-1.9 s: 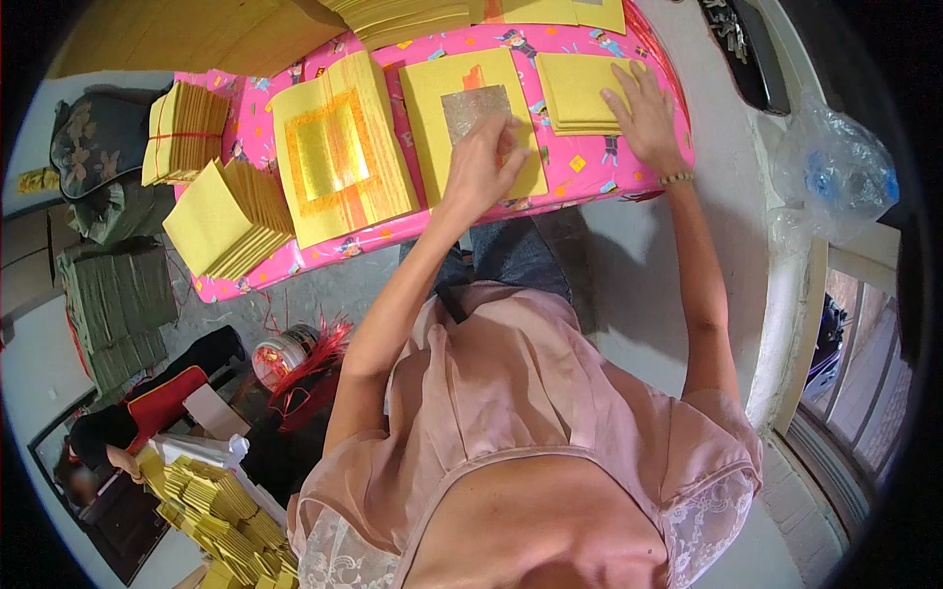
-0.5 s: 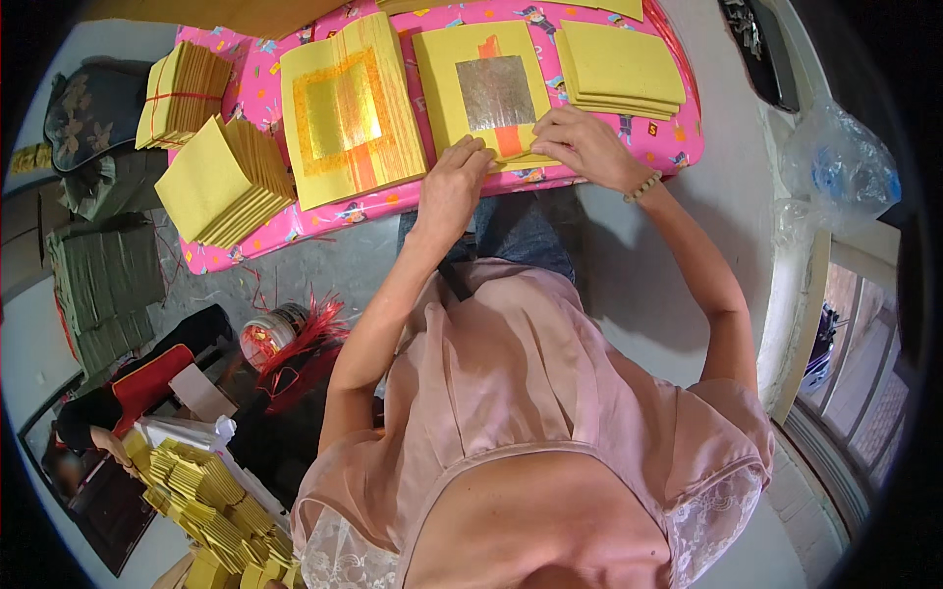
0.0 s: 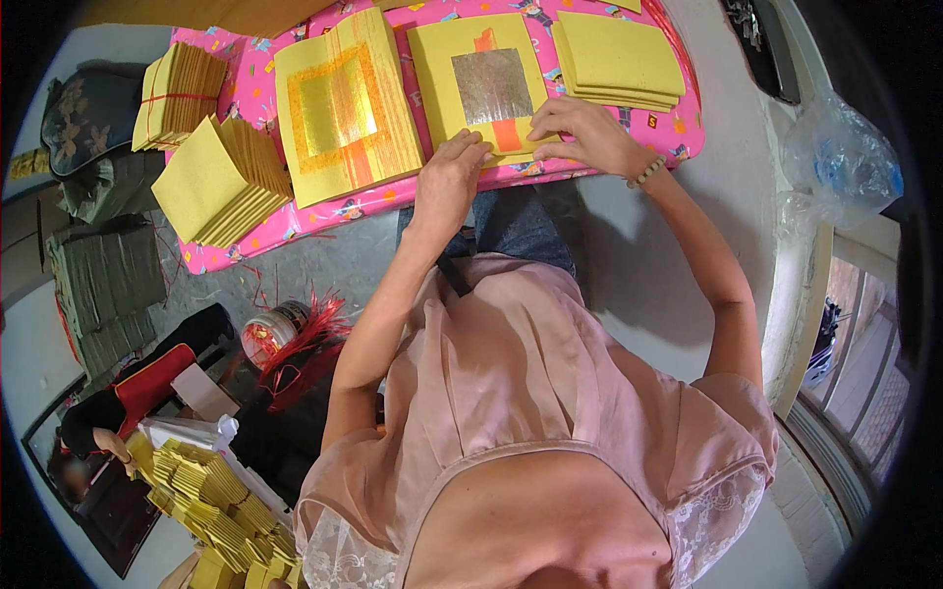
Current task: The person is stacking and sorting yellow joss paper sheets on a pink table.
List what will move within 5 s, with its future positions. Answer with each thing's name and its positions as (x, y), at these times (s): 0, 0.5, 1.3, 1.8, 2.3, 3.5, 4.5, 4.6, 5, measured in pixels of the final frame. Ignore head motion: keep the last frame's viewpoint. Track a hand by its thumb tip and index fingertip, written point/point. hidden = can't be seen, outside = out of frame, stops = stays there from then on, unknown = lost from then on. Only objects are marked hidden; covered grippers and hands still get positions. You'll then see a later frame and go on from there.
yellow joss paper batch with silver foil: (482, 90) (481, 81) (480, 55) (476, 57) (475, 57) (470, 50) (580, 12) (603, 32) (601, 58)
left hand: (485, 157)/(485, 145) (482, 155)/(481, 141) (518, 100)/(498, 51) (511, 95)/(492, 51) (513, 94)/(495, 54) (482, 100)/(453, 57) (558, 18)/(546, 5) (582, 36)/(569, 21) (580, 69)/(560, 61)
right hand: (541, 158)/(539, 137) (533, 154)/(527, 127) (495, 26)/(495, 18) (483, 32)/(475, 22) (494, 38)/(480, 19) (505, 86)/(505, 74) (640, 42)/(645, 26) (658, 54)/(660, 40) (650, 73)/(658, 64)

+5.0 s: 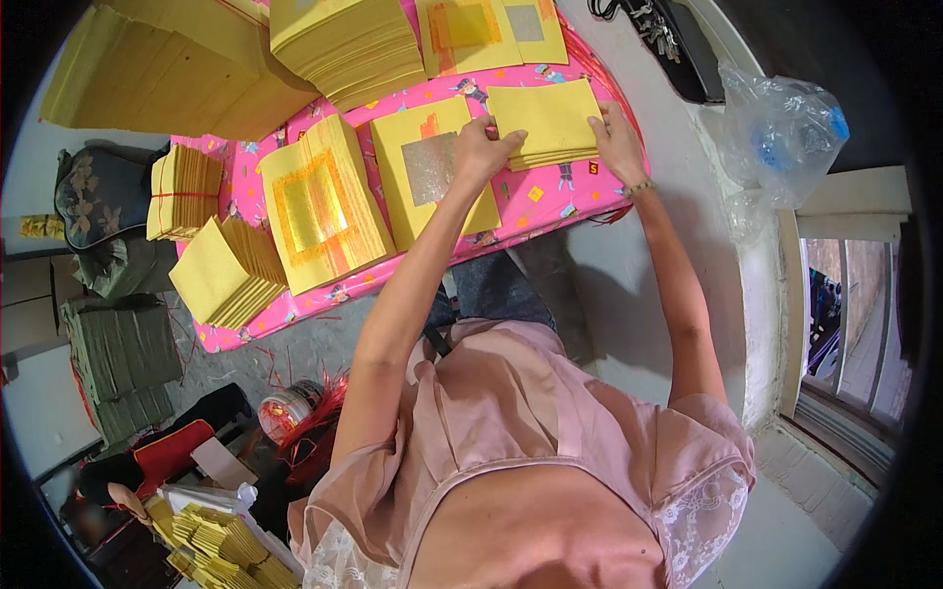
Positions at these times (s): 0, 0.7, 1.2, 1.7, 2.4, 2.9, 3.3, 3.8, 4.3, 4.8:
yellow joss paper batch with silver foil: (432, 169) (432, 169) (432, 169) (418, 176) (360, 168) (283, 215) (291, 228) (305, 227) (314, 260) (305, 239)
single yellow joss sheet with silver foil: hidden hidden hidden hidden outside outside outside (255, 23) (341, 150) (340, 220)
left hand: (523, 134)/(506, 130) (500, 140)/(467, 126) (455, 235)/(449, 198) (446, 227)/(445, 218) (427, 230)/(413, 189) (310, 261)/(317, 257) (311, 267)/(307, 259) (314, 256)/(310, 247) (285, 256)/(295, 237) (323, 247)/(300, 239)
right hand: (590, 120)/(597, 109) (587, 121)/(590, 99) (502, 229)/(487, 194) (495, 196)/(494, 180) (448, 144)/(432, 122) (377, 8)/outside (383, 4)/outside outside (287, 227)/(286, 218) (324, 177)/(307, 147)

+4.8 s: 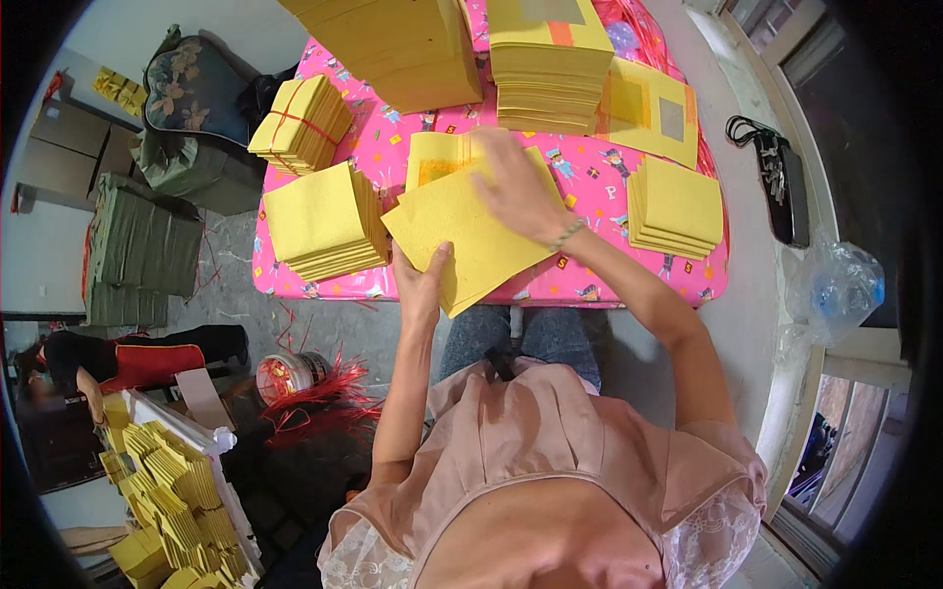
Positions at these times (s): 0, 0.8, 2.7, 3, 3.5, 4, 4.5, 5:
yellow joss paper batch with silver foil: (471, 231) (560, 230) (571, 245) (578, 241) (588, 249) (595, 256) (597, 248) (604, 246)
left hand: (446, 242)/(419, 224) (535, 272)/(505, 243) (563, 221)/(526, 180) (568, 218)/(550, 192) (577, 231)/(562, 198) (584, 238)/(574, 204) (586, 217)/(584, 191) (593, 213)/(599, 200)
right hand: (477, 179)/(473, 145) (629, 152)/(603, 166) (585, 242)/(577, 213) (588, 240)/(585, 214) (594, 259)/(602, 210) (627, 221)/(620, 217) (626, 236)/(612, 244) (628, 253)/(610, 249)

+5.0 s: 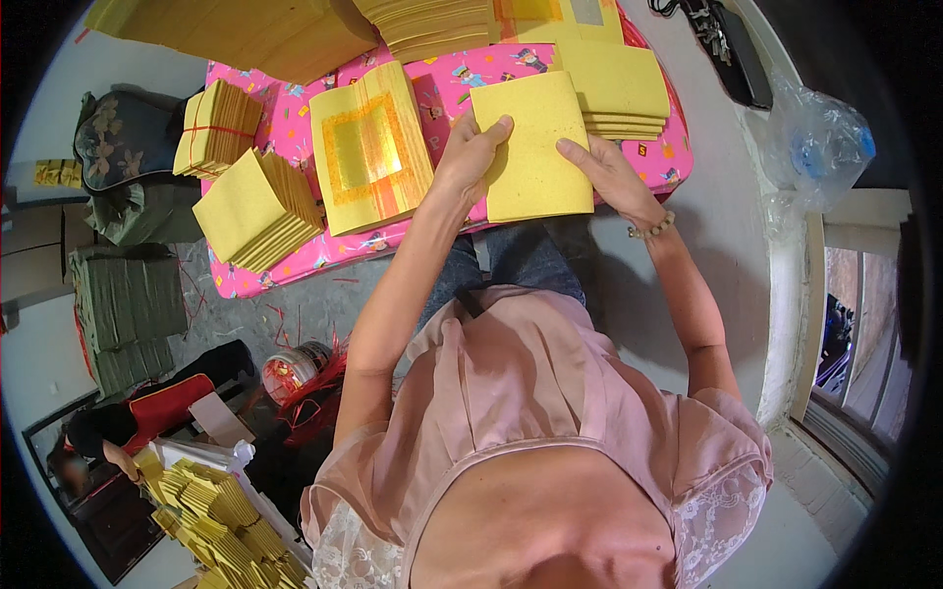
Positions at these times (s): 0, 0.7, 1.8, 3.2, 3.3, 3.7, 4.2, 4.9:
yellow joss paper batch with silver foil: (533, 146) (529, 128) (603, 85) (611, 97) (608, 86) (596, 86) stops
tall stack of silver-foil joss paper: (430, 27) (430, 27) (430, 27) (430, 27) (430, 27) (430, 27) outside outside
left hand: (510, 114)/(516, 100) (503, 105)/(488, 78) (576, 81)/(556, 58) (585, 98)/(571, 65) (568, 80)/(553, 50) (335, 24)/(355, 25) (354, 8)/(397, 18) outside/(426, 14)
right hand: (559, 145)/(542, 147) (572, 160)/(556, 161) (647, 92)/(641, 89) (649, 105)/(654, 91) (658, 92)/(666, 81) outside outside outside

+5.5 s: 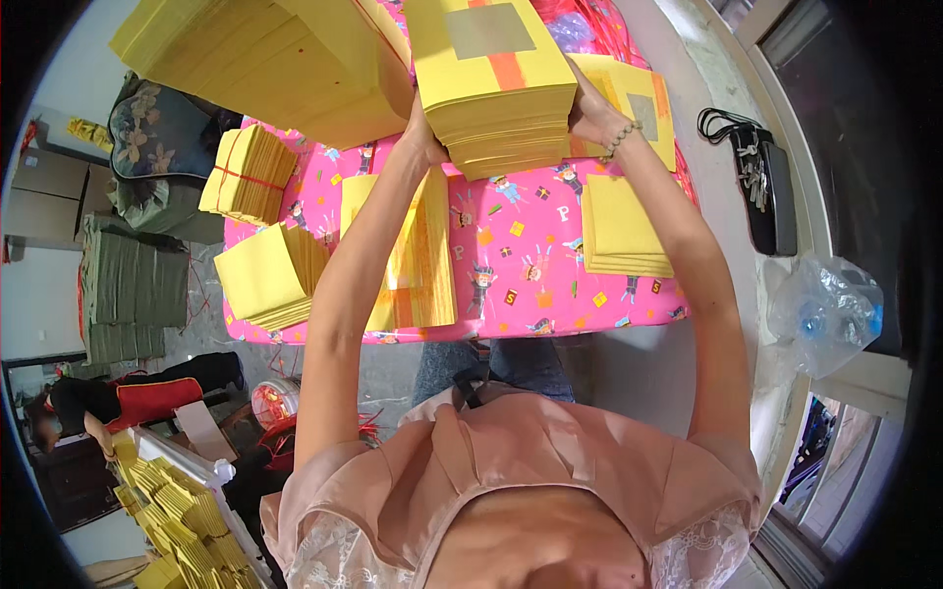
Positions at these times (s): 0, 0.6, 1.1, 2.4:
tall stack of silver-foil joss paper: (494, 91) (499, 95) (496, 109) (475, 111)
left hand: (436, 66)/(482, 91) (441, 77)/(484, 93) (395, 85)/(449, 88) (454, 38)/(446, 54)
right hand: (560, 49)/(531, 63) (558, 86)/(541, 107) (611, 89)/(593, 99) (506, 211)/(523, 186)

